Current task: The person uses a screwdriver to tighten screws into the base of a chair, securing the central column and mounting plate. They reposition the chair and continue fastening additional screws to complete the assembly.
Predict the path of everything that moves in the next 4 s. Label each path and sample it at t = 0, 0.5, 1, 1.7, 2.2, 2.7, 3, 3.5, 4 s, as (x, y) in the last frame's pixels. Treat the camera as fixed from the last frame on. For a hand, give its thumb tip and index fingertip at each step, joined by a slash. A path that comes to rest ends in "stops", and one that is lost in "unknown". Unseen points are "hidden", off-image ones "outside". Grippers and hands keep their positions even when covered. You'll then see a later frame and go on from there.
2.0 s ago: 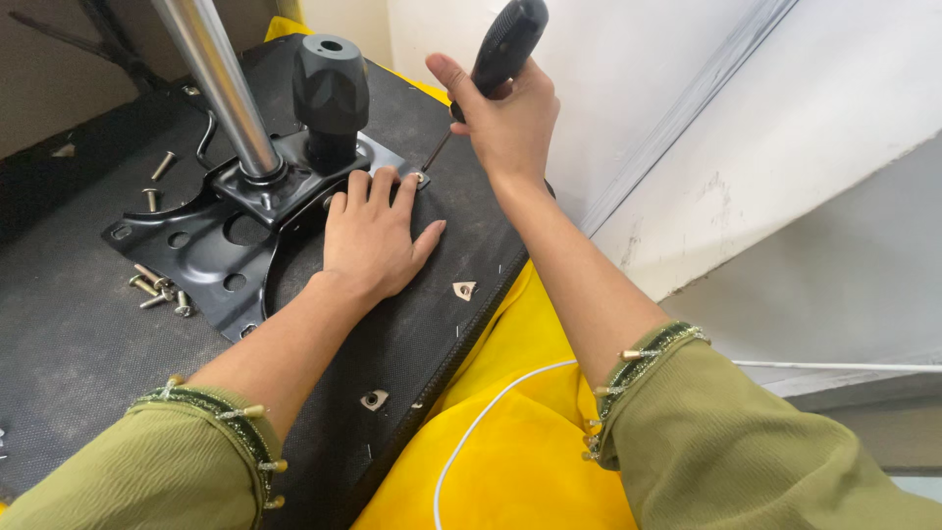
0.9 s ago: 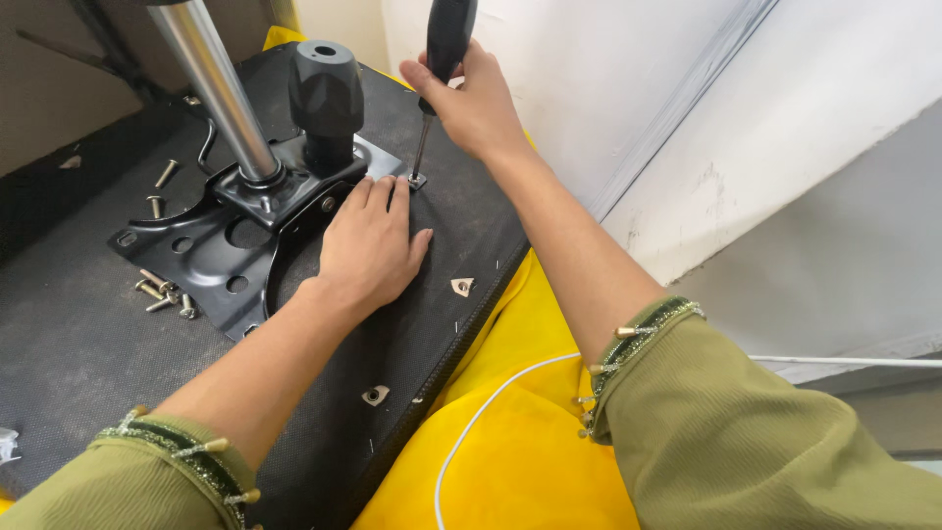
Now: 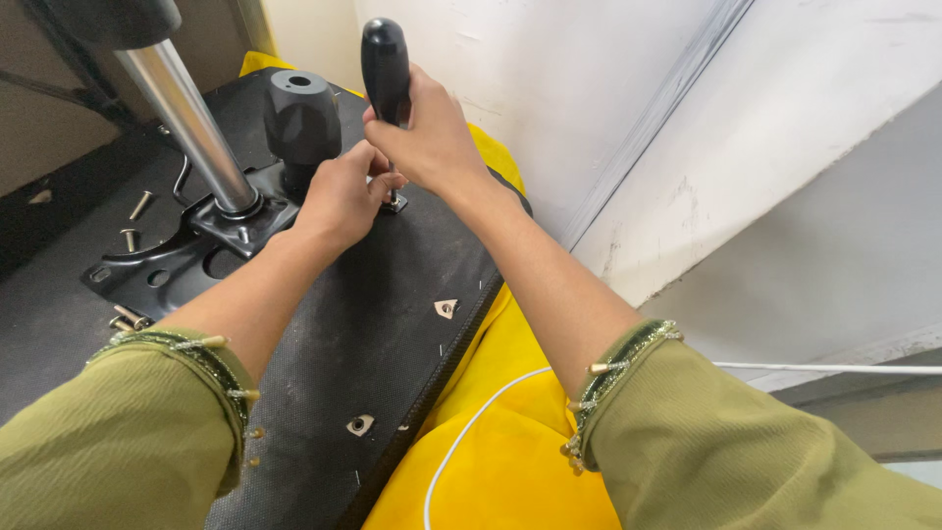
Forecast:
black-handled screwdriver: (389, 100) (384, 99) (397, 104) (415, 94) (410, 96) (399, 119) (416, 110) (412, 100) (416, 100)
left hand: (396, 178)/(384, 177) (389, 176)/(381, 182) (396, 182)/(389, 181) (418, 208)/(392, 175) (397, 178)/(395, 172) (389, 187)/(392, 160) (402, 178)/(389, 182) (399, 174)/(385, 176) (425, 199)/(395, 184)
right hand: (375, 125)/(380, 100) (365, 144)/(374, 101) (352, 145)/(403, 123) (386, 121)/(419, 92) (371, 126)/(409, 99) (336, 133)/(398, 138) (375, 142)/(406, 115) (390, 137)/(420, 99) (381, 126)/(421, 95)

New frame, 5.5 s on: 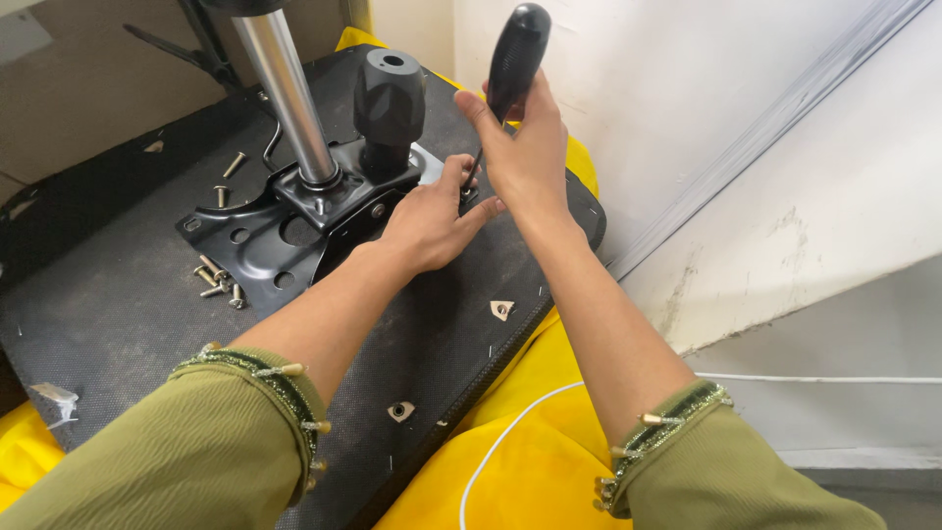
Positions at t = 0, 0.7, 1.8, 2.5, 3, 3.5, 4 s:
black-handled screwdriver: (505, 88) (510, 117) (521, 106) (526, 110) (508, 118) (522, 116) (531, 100)
left hand: (502, 205)/(465, 161) (499, 205)/(470, 173) (493, 206)/(477, 172) (479, 196)/(479, 185) (490, 179)/(480, 192) (490, 181)/(474, 188) (470, 202)/(474, 178)
right hand: (458, 96)/(495, 89) (445, 149)/(482, 120) (494, 120)/(516, 99) (516, 135)/(518, 102) (457, 136)/(515, 111) (469, 125)/(510, 119) (493, 121)/(520, 115)

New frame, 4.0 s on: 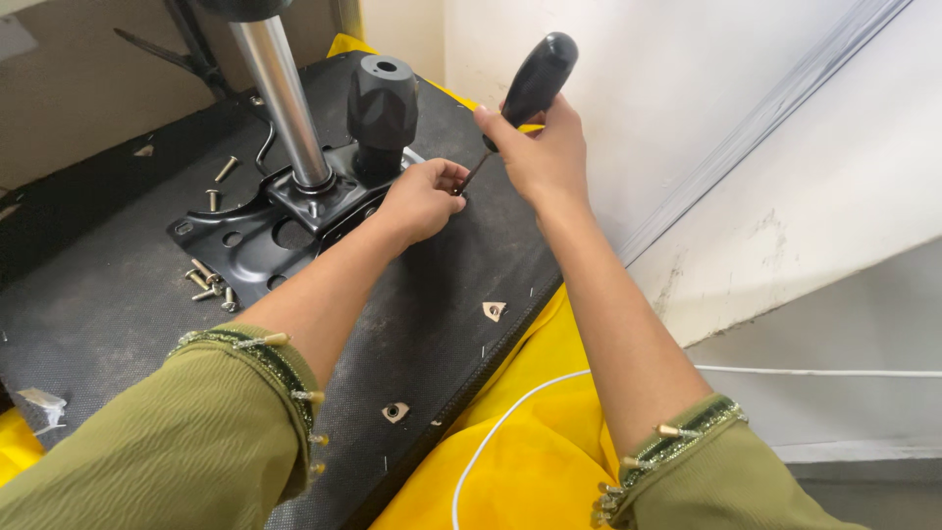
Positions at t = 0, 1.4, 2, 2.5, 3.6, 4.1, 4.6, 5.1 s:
black-handled screwdriver: (523, 100) (527, 111) (521, 114) (514, 100) (536, 99) (544, 111) (533, 106) (545, 120)
left hand: (463, 202)/(467, 178) (476, 221)/(453, 182) (470, 226)/(449, 193) (480, 220)/(454, 193) (454, 196)/(451, 191) (444, 200)/(450, 190) (458, 198)/(453, 183) (459, 191)/(462, 185)
right hand: (485, 122)/(512, 115) (495, 145)/(497, 119) (489, 149)/(516, 123) (486, 134)/(513, 95) (502, 120)/(528, 88) (506, 130)/(530, 117) (497, 139)/(518, 112) (506, 128)/(535, 124)

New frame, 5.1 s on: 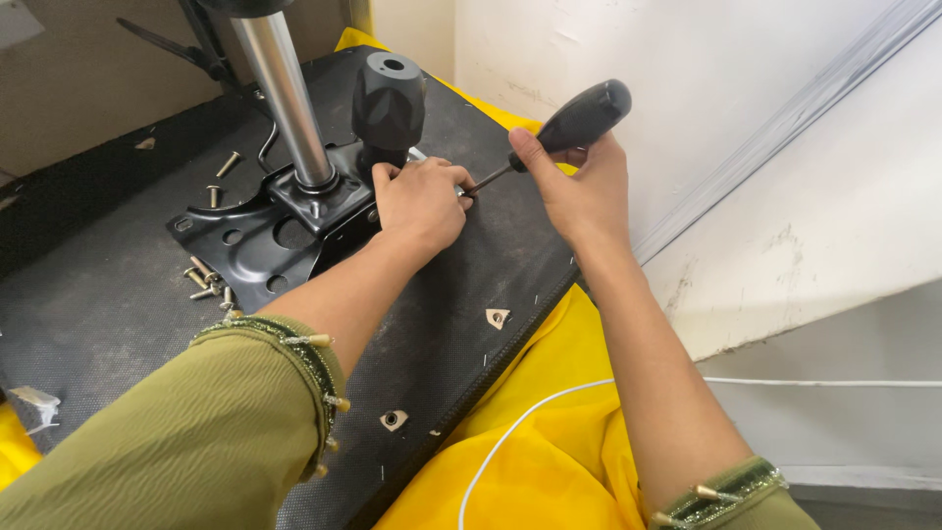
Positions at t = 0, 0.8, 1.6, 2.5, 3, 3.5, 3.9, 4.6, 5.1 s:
black-handled screwdriver: (556, 135) (545, 128) (537, 120) (507, 110) (516, 111) (503, 157) (508, 123) (550, 126) (541, 122)
left hand: (465, 203)/(468, 197) (457, 220)/(463, 191) (457, 214)/(453, 206) (449, 218)/(457, 203) (455, 212)/(456, 195) (462, 211)/(446, 186) (457, 210)/(450, 193) (462, 213)/(466, 198) (471, 219)/(463, 211)
right hand: (516, 142)/(545, 139) (514, 147)/(548, 99) (502, 147)/(532, 118) (478, 131)/(523, 89) (484, 139)/(512, 114) (473, 199)/(497, 167) (480, 150)/(525, 121) (513, 149)/(528, 133) (504, 143)/(531, 120)

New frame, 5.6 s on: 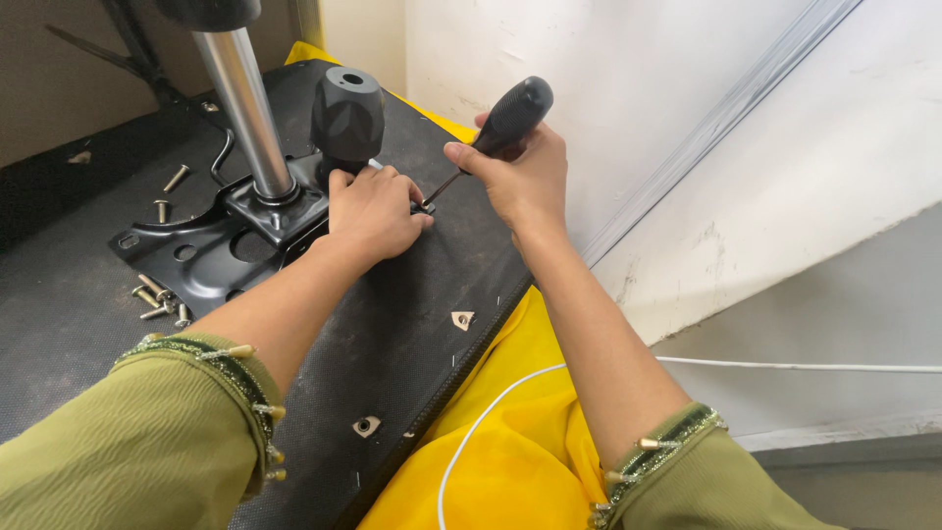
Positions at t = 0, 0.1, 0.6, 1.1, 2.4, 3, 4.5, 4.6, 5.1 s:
right hand: (452, 153)/(481, 129) (460, 156)/(493, 122) (463, 156)/(489, 134) (465, 143)/(485, 151) (453, 152)/(481, 141) (463, 158)/(484, 155) (462, 168)/(486, 156) (461, 166)/(488, 145) (465, 167)/(497, 123)

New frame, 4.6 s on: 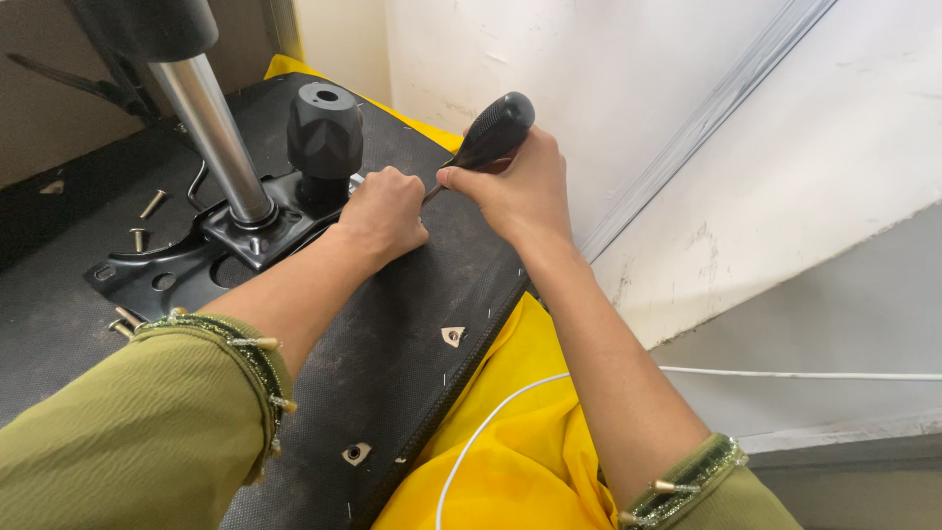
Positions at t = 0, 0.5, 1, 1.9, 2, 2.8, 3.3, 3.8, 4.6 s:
black-handled screwdriver: (477, 150) (477, 145) (472, 141) (500, 106) (504, 103) (378, 222) (365, 247) (369, 231) (355, 243)
silver screw: hidden hidden hidden (392, 222) (364, 243) hidden hidden hidden hidden
left hand: (409, 222)/(405, 210) (420, 225)/(408, 215) (417, 221)/(413, 211) (386, 235)/(391, 214) (364, 251)/(365, 216) (148, 291)/(125, 275) (29, 232)/outside (37, 251)/outside (47, 292)/outside
right hand: (441, 177)/(469, 154) (446, 177)/(477, 131) (453, 174)/(472, 125) (470, 112)/(509, 90) (484, 92)/(512, 84) (314, 220)/(396, 171) (328, 288)/(345, 251) (344, 266)/(348, 241) (279, 249)/(341, 212)

